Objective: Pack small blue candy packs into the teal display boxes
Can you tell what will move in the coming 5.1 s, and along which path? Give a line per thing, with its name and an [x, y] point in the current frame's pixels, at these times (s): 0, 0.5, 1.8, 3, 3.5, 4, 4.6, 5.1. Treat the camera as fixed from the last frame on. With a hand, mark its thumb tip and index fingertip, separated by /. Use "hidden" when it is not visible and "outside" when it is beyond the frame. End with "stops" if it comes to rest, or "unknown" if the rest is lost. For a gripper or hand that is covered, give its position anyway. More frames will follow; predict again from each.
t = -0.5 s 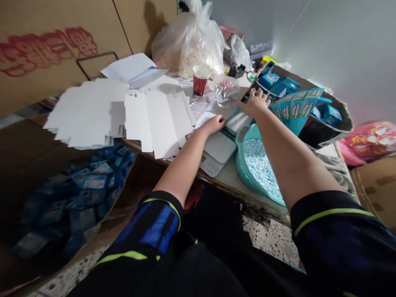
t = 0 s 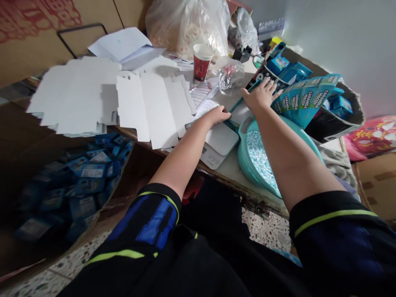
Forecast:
nested stack of teal display boxes: [241, 113] [243, 109] [255, 90] [248, 103] [249, 105] [249, 101] [267, 72] [281, 66]
left hand: [230, 117]/[227, 116] [229, 118]/[229, 117] [231, 120]/[234, 114] [237, 122]/[234, 118] [246, 126]/[238, 106] [242, 122]/[240, 112] [251, 110]/[241, 80] [248, 107]/[236, 69]
right hand: [244, 86]/[263, 81] [249, 81]/[267, 73] [266, 72]/[285, 56] [250, 77]/[262, 68] [251, 80]/[257, 80] [256, 83]/[260, 74] [293, 75]/[307, 53] [338, 68]/[332, 58]

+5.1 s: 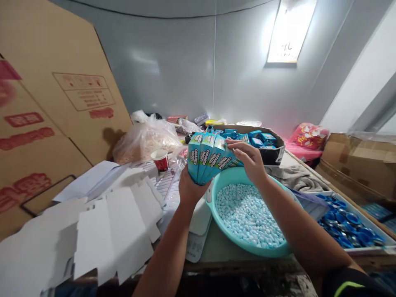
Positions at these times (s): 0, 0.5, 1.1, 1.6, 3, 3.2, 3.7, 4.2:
nested stack of teal display boxes: [207, 157] [214, 160] [219, 164] [212, 157] [209, 219] stops
teal display box blank with white inside: [118, 231] [118, 231] [118, 231] [118, 231] [134, 236] [95, 295] hidden hidden
left hand: [209, 179]/[187, 162] [210, 178]/[194, 159] [213, 181]/[202, 164] [204, 176]/[190, 160] [151, 261]/[150, 265] outside unknown
right hand: [231, 152]/[226, 148] [220, 163]/[212, 156] [219, 161]/[214, 158] [229, 156]/[223, 151] outside outside/[125, 242] unknown

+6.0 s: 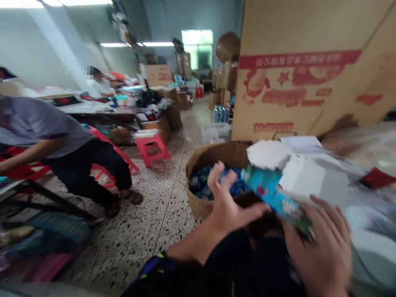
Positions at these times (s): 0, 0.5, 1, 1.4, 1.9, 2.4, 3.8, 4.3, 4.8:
teal display box blank with white inside: [277, 198] [250, 181] [259, 207] [253, 190] [240, 231] [228, 231] [232, 228] [240, 206] [248, 202]
left hand: [262, 205]/[235, 171] [246, 199]/[239, 175] [246, 216]/[247, 198] [249, 217]/[241, 192] [227, 260]/[233, 234] unknown
right hand: [279, 212]/[284, 199] [240, 211]/[238, 210] [234, 228]/[228, 223] [254, 238]/[246, 235] [256, 255]/[251, 248] [243, 246]/[236, 227] [236, 252]/[238, 251] [255, 251]/[260, 198] [250, 224]/[256, 205]

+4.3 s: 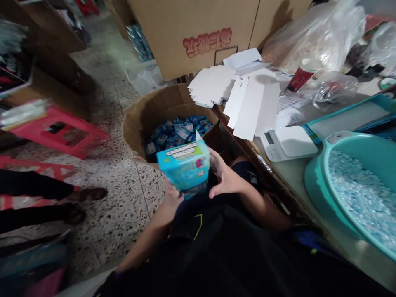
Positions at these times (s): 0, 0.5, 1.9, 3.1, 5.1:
teal display box blank with white inside: [186, 167] [194, 159] [206, 179] [221, 179] hidden
right hand: [208, 199]/[206, 148] [200, 179]/[203, 158] [202, 190]/[206, 189] [231, 174]/[218, 167] outside/[383, 96]

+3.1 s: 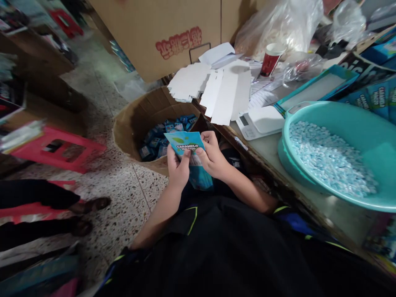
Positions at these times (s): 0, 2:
teal display box blank with white inside: [191, 157] outside
right hand: [197, 151]/[190, 148] [309, 62]/[296, 61]

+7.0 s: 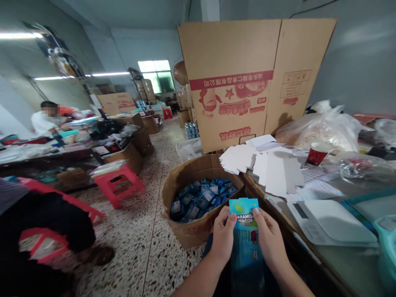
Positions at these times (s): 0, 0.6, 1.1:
teal display box blank with white inside: [246, 239] [212, 208] [218, 250]
left hand: [234, 211]/[239, 217] [201, 208]/[206, 196] [216, 238]/[219, 224]
right hand: [251, 208]/[248, 219] [212, 216]/[212, 196] [209, 281]/[222, 260]

